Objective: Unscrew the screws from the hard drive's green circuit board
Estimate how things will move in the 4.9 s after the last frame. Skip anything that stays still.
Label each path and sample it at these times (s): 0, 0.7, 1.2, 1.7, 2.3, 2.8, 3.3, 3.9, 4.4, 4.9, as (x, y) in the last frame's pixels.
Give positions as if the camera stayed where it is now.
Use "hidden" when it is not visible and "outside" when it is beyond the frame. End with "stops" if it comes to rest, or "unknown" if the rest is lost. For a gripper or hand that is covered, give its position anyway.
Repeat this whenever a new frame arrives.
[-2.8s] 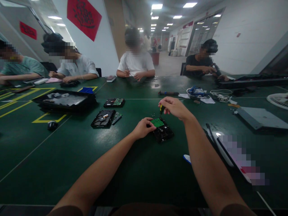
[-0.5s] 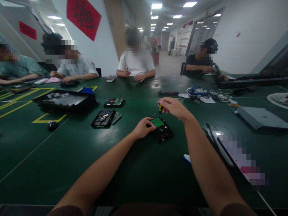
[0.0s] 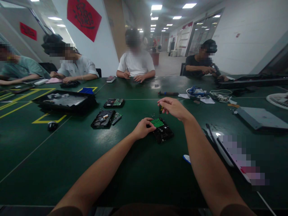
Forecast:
yellow and black screwdriver: (160, 109) (161, 110) (161, 110) (162, 110) (161, 111) (161, 109) (160, 109) (161, 110) (162, 109) (164, 104)

